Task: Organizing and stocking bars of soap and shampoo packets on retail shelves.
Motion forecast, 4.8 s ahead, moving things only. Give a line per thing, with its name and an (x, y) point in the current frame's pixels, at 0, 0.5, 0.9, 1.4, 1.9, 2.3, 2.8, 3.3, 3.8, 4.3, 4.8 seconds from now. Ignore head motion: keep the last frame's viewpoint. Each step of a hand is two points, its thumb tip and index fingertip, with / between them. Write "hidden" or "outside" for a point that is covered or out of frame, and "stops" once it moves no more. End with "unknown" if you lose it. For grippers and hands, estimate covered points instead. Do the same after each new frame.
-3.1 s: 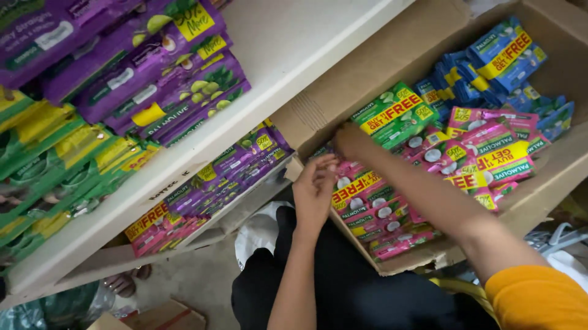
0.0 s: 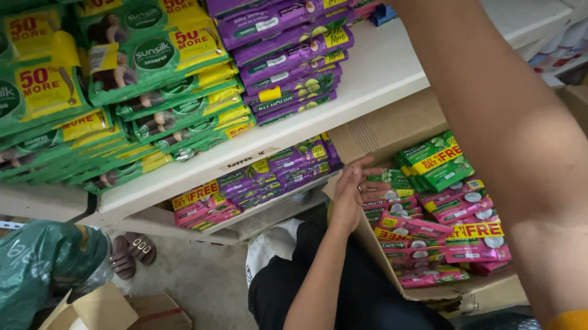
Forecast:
pink Palmolive sachet pack: (413, 229) (413, 229) (414, 223) (449, 203) (440, 170) (438, 80) (387, 66) (394, 75) stops
pink Palmolive sachet pack: (457, 202) (457, 202) (457, 202) (457, 202) (457, 202) (457, 202) (457, 202) (457, 202) (462, 198) (434, 184) (405, 76)
left hand: (355, 168)/(369, 160) (359, 169)/(365, 161) (394, 195)/(390, 174) (405, 209)/(398, 189) (393, 190)/(387, 175) (390, 194)/(382, 169) (393, 197)/(387, 171) (402, 199)/(395, 174) (410, 205)/(412, 199) (402, 192)/(397, 178) (423, 233)/(421, 211)

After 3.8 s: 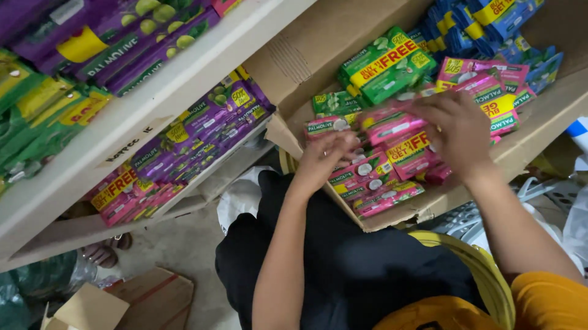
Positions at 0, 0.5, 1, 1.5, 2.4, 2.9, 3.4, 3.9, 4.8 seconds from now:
pink Palmolive sachet pack: (397, 121) (364, 112) outside outside outside stops
pink Palmolive sachet pack: hidden hidden hidden (382, 178) (384, 171) (383, 171) (383, 157) (352, 116) (379, 107)
left hand: (347, 141)/(352, 133) (335, 129)/(331, 114) (368, 167)/(364, 144) (362, 170)/(362, 163) (368, 162)/(371, 159) (368, 164)/(370, 162) (369, 164)/(370, 153) (328, 116)/(323, 113) (332, 109)/(325, 96)
right hand: (422, 125)/(405, 109) (407, 123)/(405, 105) outside outside (393, 99)/(393, 75) (398, 122)/(392, 106) (407, 125)/(399, 116) (410, 134)/(396, 117) unknown

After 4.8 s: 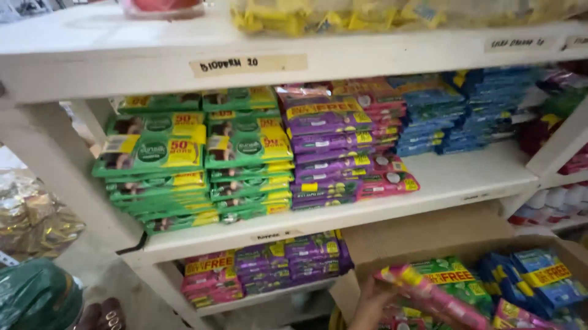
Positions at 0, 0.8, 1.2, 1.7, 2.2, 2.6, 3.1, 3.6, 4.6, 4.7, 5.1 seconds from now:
pink Palmolive sachet pack: (432, 295) (423, 297) (402, 287) (425, 261) (394, 167) (382, 163) (378, 172) stops
pink Palmolive sachet pack: hidden hidden outside outside outside outside outside outside (428, 293) (413, 277) (385, 257)
left hand: (392, 279)/(386, 268) (393, 291)/(390, 275) (388, 284)/(376, 272) (382, 275)/(384, 265) (382, 280)/(395, 277) (385, 282)/(396, 278) (390, 285)/(401, 282) (395, 293)/(393, 277) (408, 302)/(402, 285) (393, 287)/(388, 274) (360, 264)/(356, 252)

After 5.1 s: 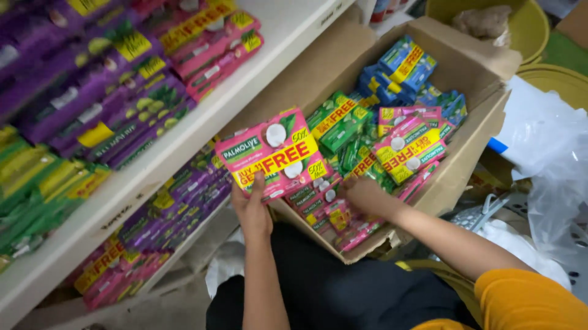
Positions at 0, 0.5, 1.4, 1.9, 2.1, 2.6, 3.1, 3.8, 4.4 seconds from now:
pink Palmolive sachet pack: (273, 158) (260, 159) (269, 162) (270, 163) (272, 163) (275, 160) (297, 58) (217, 30) (178, 46)
pink Palmolive sachet pack: (342, 215) (366, 155) (211, 48) (179, 50) (174, 45) (170, 58) stops
left hand: (260, 174)/(252, 164) (247, 178)/(242, 168) (266, 177)/(256, 164) (269, 177)/(262, 165) (270, 177)/(263, 166) (269, 175)/(262, 164) (283, 178)/(291, 165) (294, 180)/(296, 164) (296, 182)/(297, 167)
right hand: (345, 198)/(346, 193) (378, 157)/(378, 144) (266, 57)/(245, 44) (220, 63)/(194, 51) (217, 65)/(189, 51) (323, 160)/(321, 139) (346, 67)/(333, 49) (257, 3)/(266, 8) (230, 53)/(206, 35)

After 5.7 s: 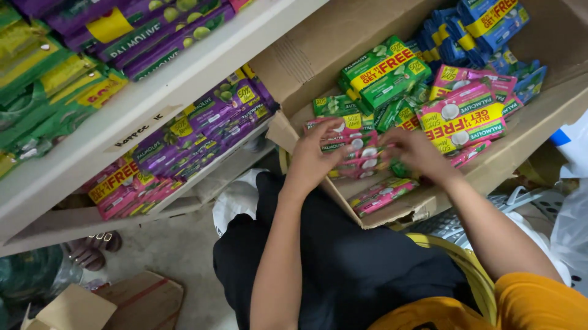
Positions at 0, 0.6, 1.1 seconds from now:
pink Palmolive sachet pack: (342, 138) (342, 114) (335, 107)
left hand: (350, 148)/(341, 121) (319, 126)/(316, 119) (310, 117)/(308, 109)
right hand: (387, 154)/(384, 146) (375, 140)/(374, 125) (371, 161)/(367, 141)

